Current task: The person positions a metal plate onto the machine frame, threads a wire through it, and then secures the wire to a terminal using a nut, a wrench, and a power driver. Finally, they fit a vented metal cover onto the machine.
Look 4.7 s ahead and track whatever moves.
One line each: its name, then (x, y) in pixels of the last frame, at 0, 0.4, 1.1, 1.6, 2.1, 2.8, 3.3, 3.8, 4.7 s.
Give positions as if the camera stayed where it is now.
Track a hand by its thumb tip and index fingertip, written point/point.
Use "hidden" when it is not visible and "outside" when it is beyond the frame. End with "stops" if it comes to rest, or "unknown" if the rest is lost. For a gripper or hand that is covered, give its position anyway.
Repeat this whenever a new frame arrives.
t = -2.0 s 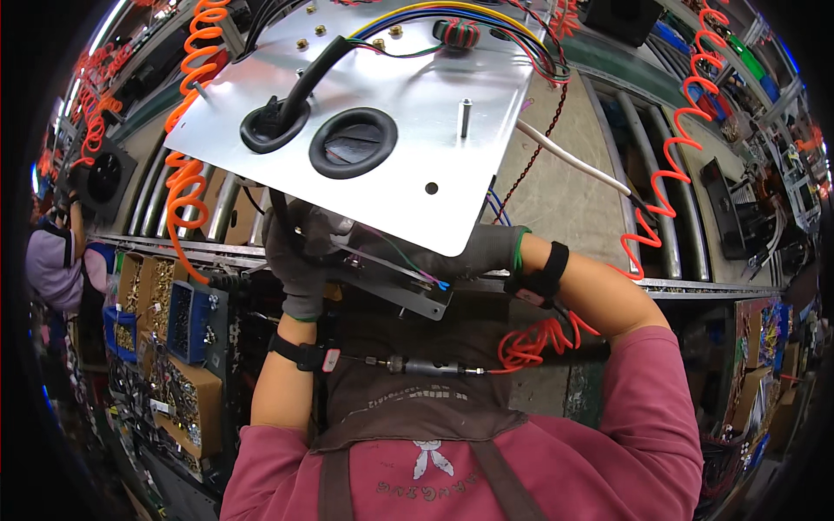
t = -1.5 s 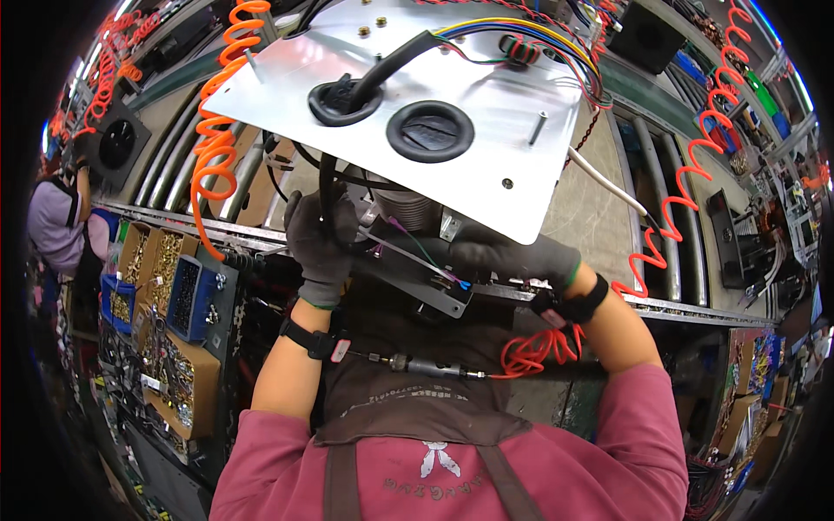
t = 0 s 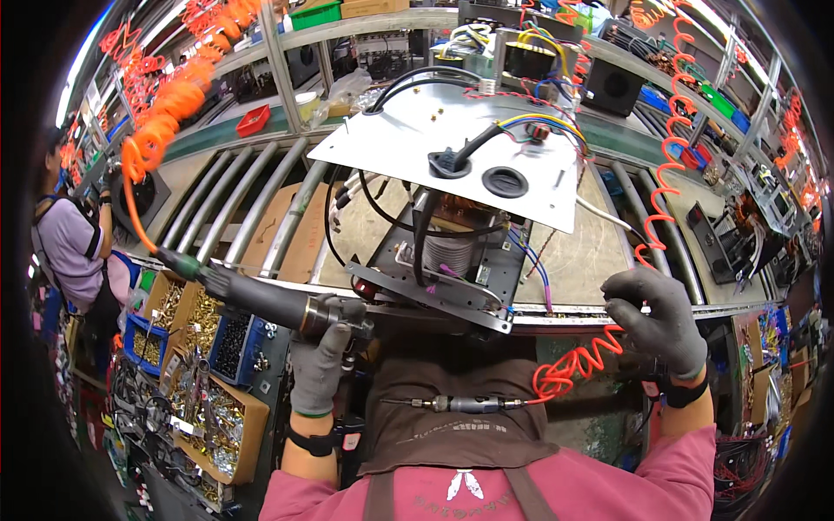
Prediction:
black right-angle pneumatic driver: (267, 301) (540, 260) (616, 354) (575, 275) (566, 269) (564, 265) (555, 267) stops
left hand: (347, 323)/(338, 303) (552, 359)/(559, 331) (547, 364)/(554, 341) (498, 316)/(498, 302) (493, 309)/(497, 298) (490, 309)/(499, 299) (491, 309)/(499, 300) (497, 312)/(499, 302) (510, 310)/(510, 294)
right hand: (608, 311)/(608, 291) (620, 462)/(615, 459) (589, 372)/(587, 343) (554, 295)/(554, 280) (543, 294)/(543, 277) (553, 294)/(538, 273) (541, 302)/(530, 285) (541, 302)/(530, 283) (542, 302)/(531, 277)

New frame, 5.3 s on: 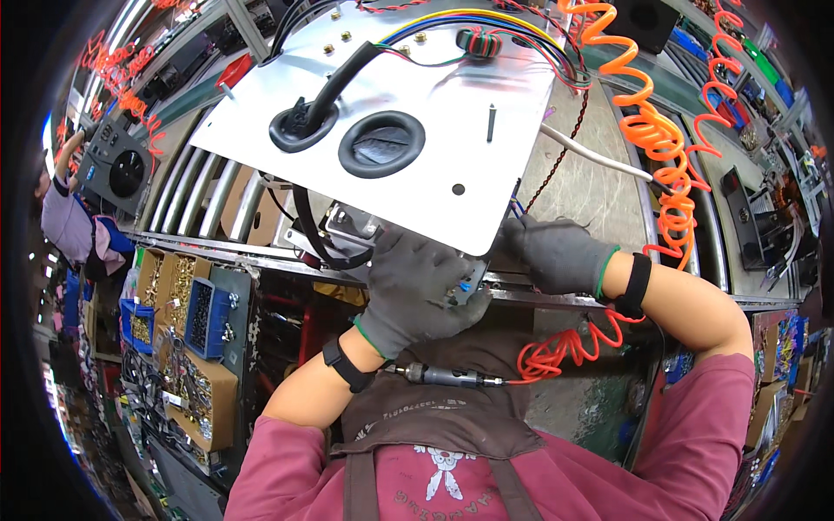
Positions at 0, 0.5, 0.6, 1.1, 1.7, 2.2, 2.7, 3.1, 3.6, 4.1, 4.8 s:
machine frame with silver top plate: (397, 156) (397, 156) (397, 156) (397, 156) (397, 156) (397, 156) (401, 146) (414, 147) (500, 187) (497, 171) (496, 160)
black right-angle pneumatic driver: (515, 244) (510, 243) (509, 240) (612, 329) (175, 388) (259, 285) stops
silver straight pneumatic screwdriver: (443, 376) (443, 376) (443, 376) (443, 376) (443, 376) (443, 376) (443, 376) (443, 376) (443, 376) (453, 384) (466, 382)
left hand: (475, 285)/(466, 277) (483, 289)/(464, 274) (482, 289)/(465, 269) (476, 374)/(486, 319) (303, 439)/(300, 369) (287, 273)/(272, 271) (303, 280)/(289, 276) (319, 215)/(324, 214) (410, 295)/(406, 292) (387, 343)/(378, 316) (178, 380)/(178, 376)
right hand: (537, 272)/(521, 234) (542, 266)/(526, 233) (539, 256)/(528, 231) (619, 320)/(600, 304) (251, 436)/(218, 443) (604, 151)/(611, 98) (557, 121)/(530, 127) (569, 101)/(552, 132) (683, 189)/(693, 144) (484, 382)/(488, 371) (470, 401)/(467, 378)

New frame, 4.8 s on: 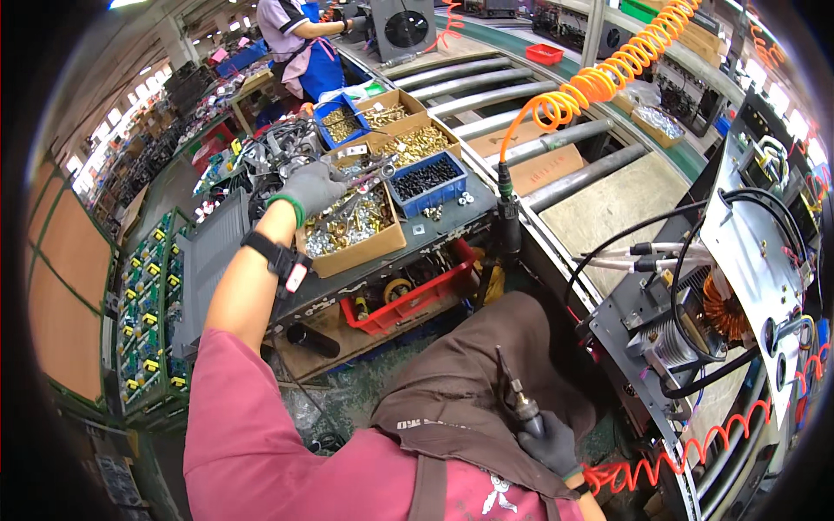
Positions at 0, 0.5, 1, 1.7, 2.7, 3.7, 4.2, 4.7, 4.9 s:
silver straight pneumatic screwdriver: (532, 419) (515, 403) (518, 404) (515, 405) (564, 455) (677, 197) (736, 295) (645, 273) (638, 299)
reddish combination wrench: (358, 171) (367, 172) (370, 176) (364, 159) (563, 440) (602, 266) (644, 324) (628, 384) (627, 400)
left hand: (348, 188)/(344, 186) (346, 189)/(343, 176) (352, 185)/(352, 178) (356, 180)/(344, 183) (531, 457)/(540, 449) (611, 248)/(628, 258) (655, 351)/(674, 347) (621, 373)/(644, 253) (592, 394)/(641, 285)
right hand: (522, 434)/(535, 418) (510, 421)/(523, 405) (511, 422)/(527, 402) (511, 420)/(524, 403) (549, 466)/(573, 445) (632, 395)/(642, 398) (603, 411)/(659, 381) (568, 394)/(600, 384) (569, 414)/(613, 400)

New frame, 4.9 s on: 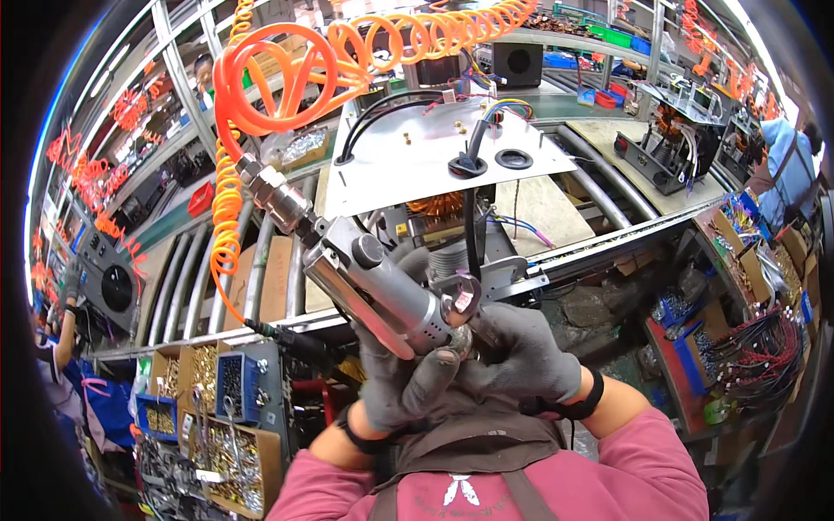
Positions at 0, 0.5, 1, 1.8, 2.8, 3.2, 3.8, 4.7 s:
silver straight pneumatic screwdriver: (375, 289) (410, 362) (415, 366) (301, 368) (314, 337) (315, 326) (319, 322) (324, 324)
reddish combination wrench: (467, 319) (489, 380) (485, 392) (481, 305) (484, 266) (457, 248) (464, 251) (477, 256)
left hand: (436, 358)/(368, 280) (371, 362)/(395, 322) (382, 383)/(419, 327) (321, 403)/(315, 354) (326, 363)/(328, 333) (323, 351)/(334, 323) (328, 345)/(336, 319) (337, 345)/(343, 317)
right hand: (458, 373)/(462, 332) (496, 358)/(476, 335) (504, 356)/(476, 338) (501, 307)/(475, 306) (474, 270)/(466, 272) (449, 250)/(450, 268) (446, 249)/(454, 270) (457, 285)/(449, 273)

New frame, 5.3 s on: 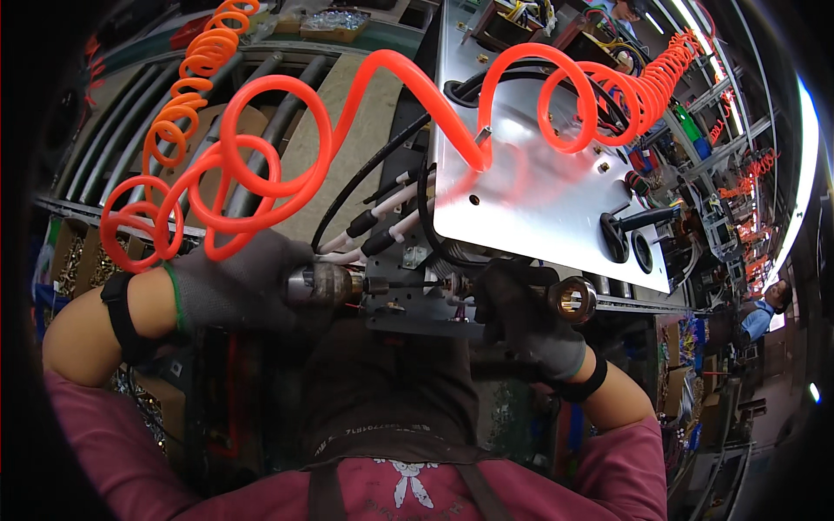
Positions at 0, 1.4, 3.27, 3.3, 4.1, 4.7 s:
silver straight pneumatic screwdriver: (287, 285) (281, 279) (613, 111) (609, 111) (570, 89) (554, 108)
reddish combination wrench: (515, 290) (502, 290) (630, 416) (628, 420) (593, 408) (564, 425)
left hand: (309, 324)/(313, 285) (306, 330)/(296, 281) (605, 150)/(611, 134) (601, 146)/(602, 128) (563, 69)/(558, 49) (499, 439)/(557, 385)
right hand: (483, 287)/(472, 299) (471, 286)/(467, 291) (636, 403)/(611, 406) (635, 405)/(610, 408) (600, 397)/(581, 397) (543, 423)/(518, 421)

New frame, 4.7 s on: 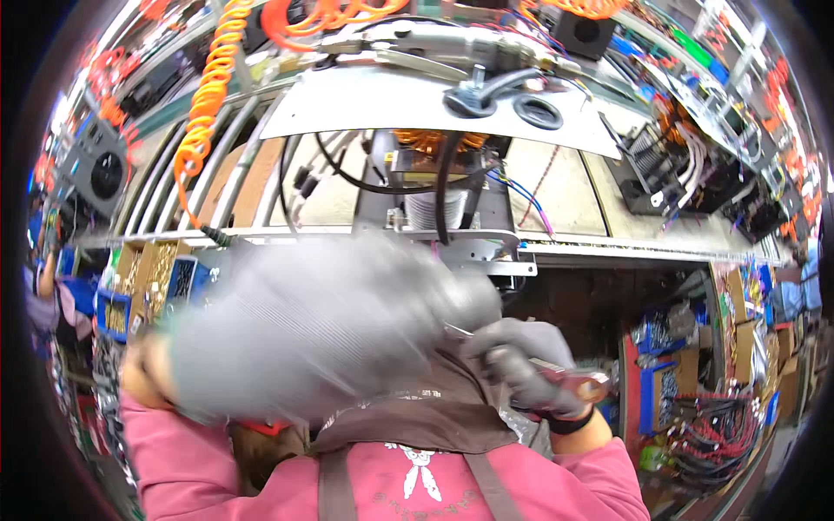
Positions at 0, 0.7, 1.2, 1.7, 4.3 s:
reddish combination wrench: (534, 366) (157, 353) (155, 327) hidden (155, 340)
left hand: (384, 338)/(430, 270) (158, 361)/(144, 340) (161, 357)/(148, 335) (312, 298)/(308, 264) outside
right hand: (496, 357)/(475, 359) (635, 177)/(622, 175) (450, 72)/(461, 47) unknown

